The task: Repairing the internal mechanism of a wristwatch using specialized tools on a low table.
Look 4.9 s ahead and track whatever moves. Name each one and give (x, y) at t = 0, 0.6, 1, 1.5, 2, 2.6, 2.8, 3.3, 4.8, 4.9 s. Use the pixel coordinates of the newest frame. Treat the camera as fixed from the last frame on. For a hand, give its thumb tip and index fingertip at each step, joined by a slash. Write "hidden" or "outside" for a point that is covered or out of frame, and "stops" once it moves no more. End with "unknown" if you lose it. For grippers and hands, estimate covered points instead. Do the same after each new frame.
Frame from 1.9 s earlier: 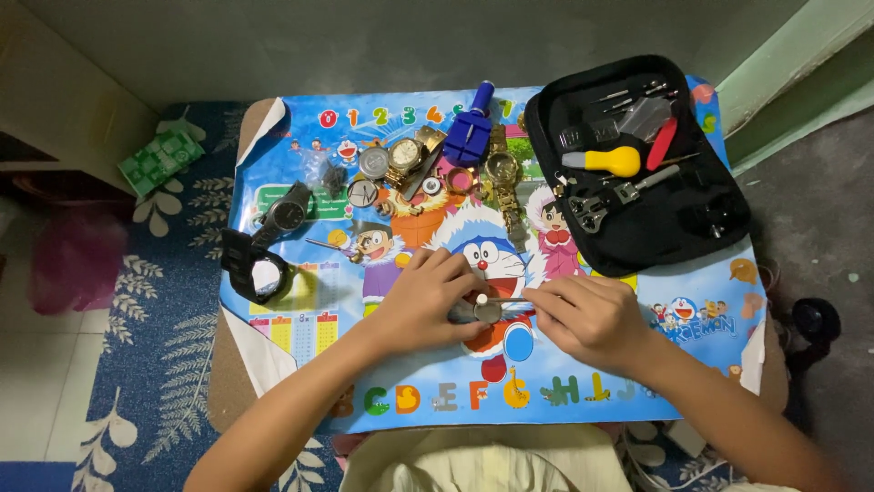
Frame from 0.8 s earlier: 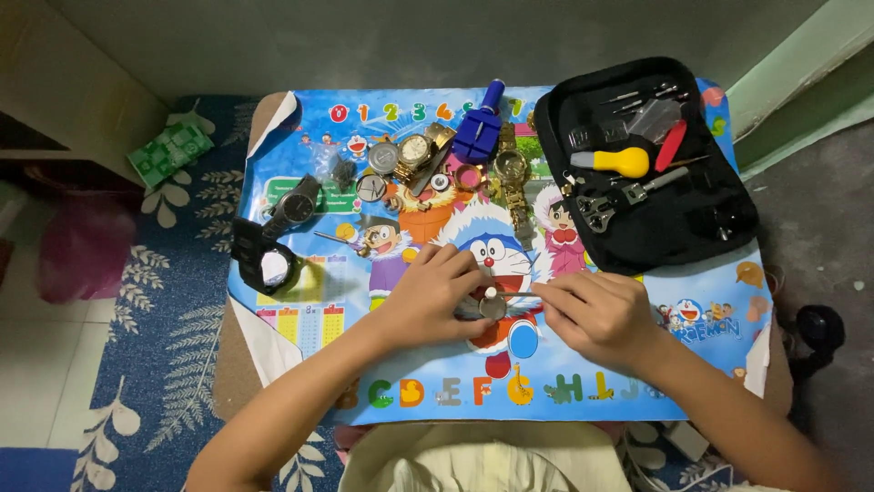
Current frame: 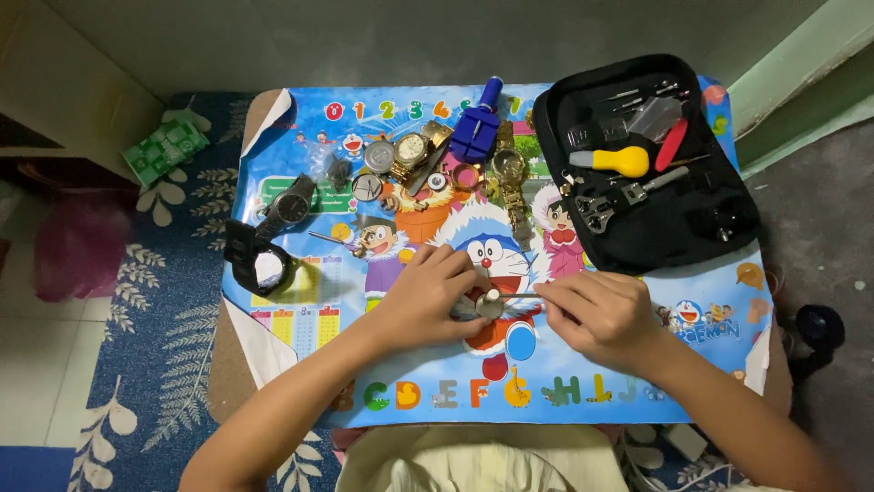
left hand: (489, 323)/(485, 288) (490, 322)/(487, 288) (487, 322)/(485, 287) (489, 323)/(481, 288) (489, 322)/(485, 289) (487, 318)/(479, 293) (483, 324)/(477, 308) (486, 313)/(476, 295) (480, 307)/(482, 300) (485, 308)/(483, 301)

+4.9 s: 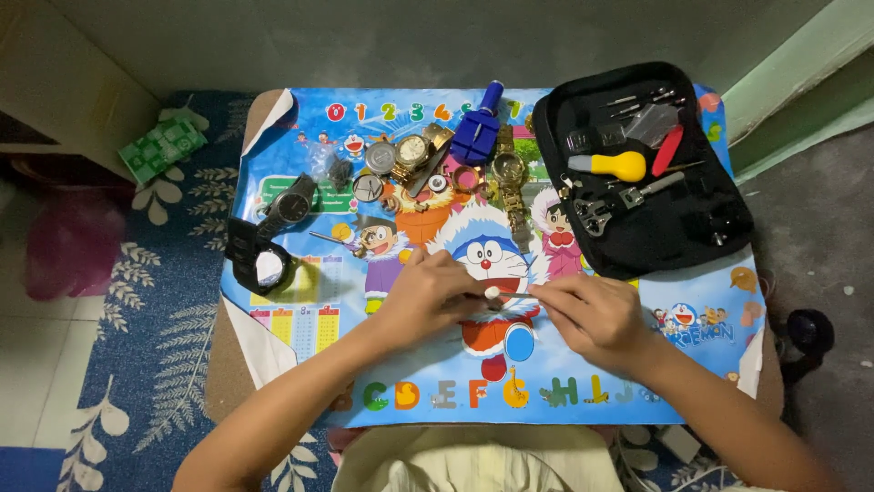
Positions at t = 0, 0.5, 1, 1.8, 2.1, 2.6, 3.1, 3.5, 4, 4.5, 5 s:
left hand: (483, 308)/(481, 301) (487, 306)/(476, 297) (491, 302)/(473, 298) (484, 302)/(473, 297) (482, 307)/(473, 299) (481, 301)/(472, 297) (479, 303)/(470, 298) (478, 305)/(482, 305) (478, 311)/(484, 287) (480, 313)/(475, 282) (482, 317)/(470, 288)

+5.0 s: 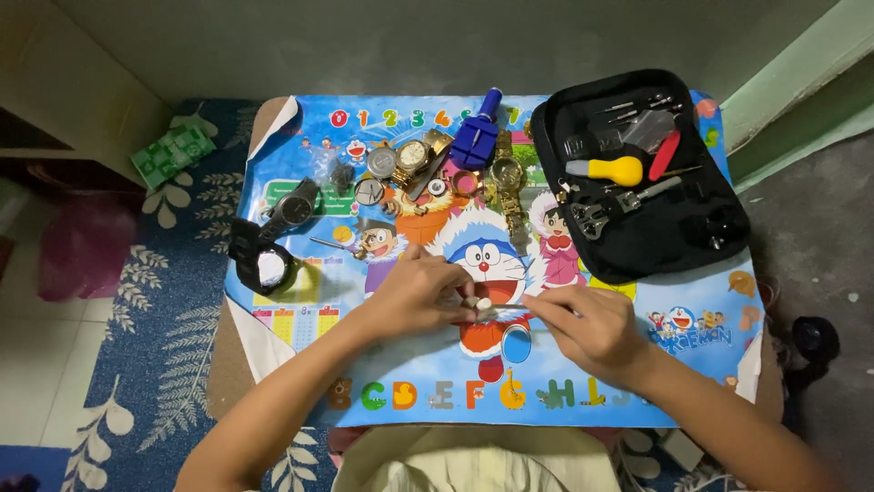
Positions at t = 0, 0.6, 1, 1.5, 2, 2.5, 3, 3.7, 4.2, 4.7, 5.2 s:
metal tweezers with white cotton wad: (518, 307) (513, 311) (516, 303) (529, 306) (520, 308) (528, 307) (526, 300) (516, 299) (524, 301) (526, 283) (521, 285)
small round silver watch part: (477, 309) (471, 303) (473, 303) (479, 309) (479, 307) (480, 307) (479, 304) (474, 300) (479, 300) (482, 293) (486, 294)
left hand: (479, 322)/(468, 293) (473, 305)/(467, 298) (471, 305)/(466, 300) (469, 310)/(469, 305) (470, 306)/(468, 302) (469, 307)/(466, 303) (467, 310)/(466, 302) (473, 307)/(472, 298) (475, 302)/(477, 298) (478, 300)/(477, 290) (481, 298)/(479, 289)
right hand: (540, 302)/(524, 300) (533, 305)/(522, 307) (534, 300)/(522, 299) (552, 306)/(531, 301) (546, 303)/(524, 303) (558, 299)/(530, 301) (554, 297)/(531, 297) (542, 293)/(525, 293) (548, 299)/(526, 294) (542, 286)/(534, 277) (535, 285)/(529, 280)

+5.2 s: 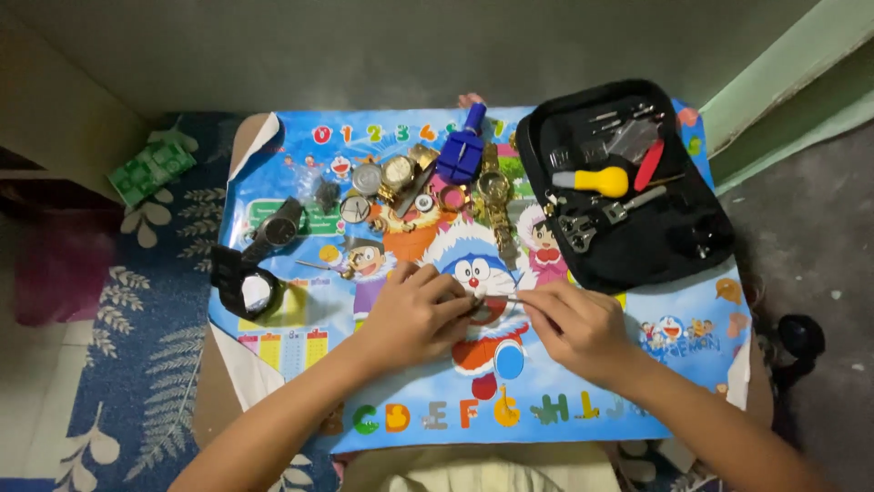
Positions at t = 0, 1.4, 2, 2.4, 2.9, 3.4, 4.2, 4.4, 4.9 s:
metal tweezers with white cotton wad: (512, 299) (513, 326) stops
small round silver watch part: (478, 310) (471, 332) stops
right hand: (526, 299)/(520, 295) (529, 322)/(528, 322) (521, 325)/(523, 310) (512, 323)/(517, 313) (516, 314)/(518, 315) stops

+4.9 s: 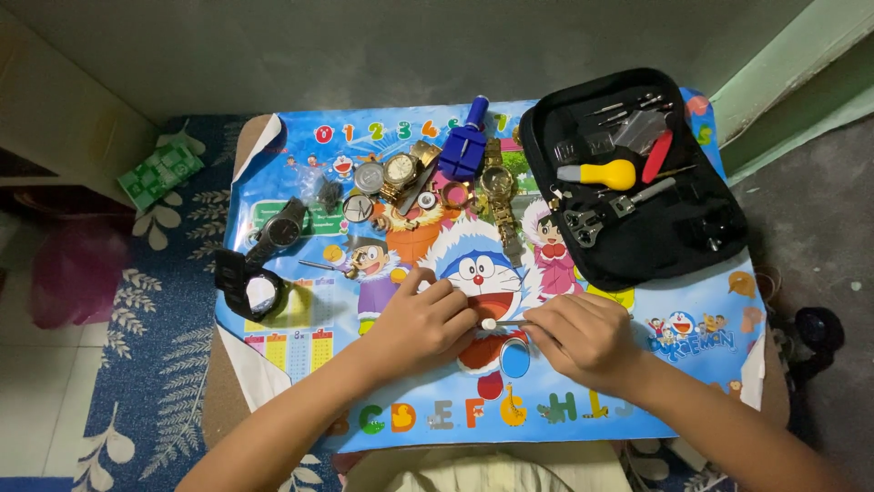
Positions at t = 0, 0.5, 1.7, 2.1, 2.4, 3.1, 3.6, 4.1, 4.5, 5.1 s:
metal tweezers with white cotton wad: (518, 323) (518, 324) (520, 317) (518, 320) (518, 320) (520, 321) (521, 321) (526, 297) (519, 315) (512, 322)
left hand: (476, 325)/(473, 319) (478, 325)/(473, 319) (477, 325)/(472, 319) (478, 324)/(472, 319) (478, 324)/(471, 320) (480, 324)/(471, 318) (480, 324)/(472, 320) (472, 321)/(481, 316) (473, 316)/(477, 315) (478, 307)/(458, 311)
right hand: (528, 317)/(526, 316) (527, 318)/(528, 316) (529, 314)/(530, 313) (526, 318)/(528, 314) (525, 317)/(528, 313) (527, 318)/(529, 316) (528, 318)/(529, 316) (537, 296)/(535, 293) (529, 312)/(526, 309) (527, 318)/(521, 315)

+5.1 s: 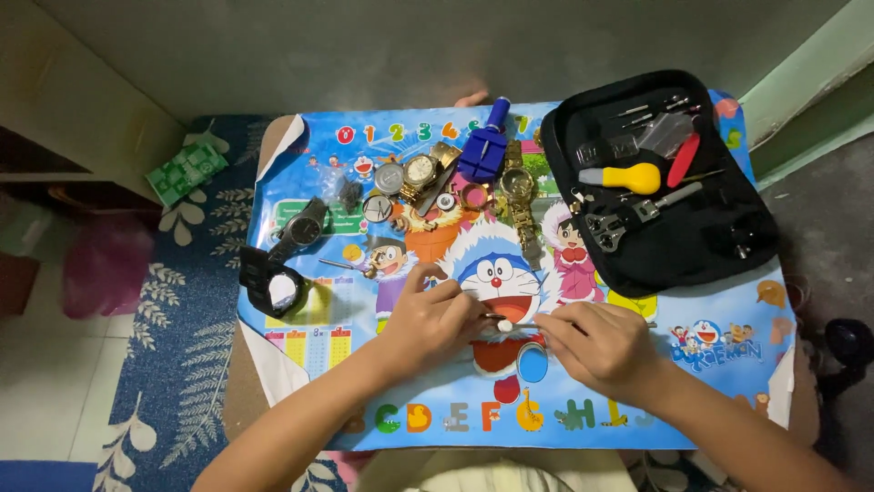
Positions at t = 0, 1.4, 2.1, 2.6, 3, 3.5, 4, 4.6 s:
left hand: (496, 310)/(476, 314) (504, 335)/(494, 313) (503, 334)/(497, 317) (502, 336)/(500, 315) (501, 334)/(501, 314) (499, 330)/(499, 310) (502, 330)/(497, 311) (503, 336)/(500, 313)

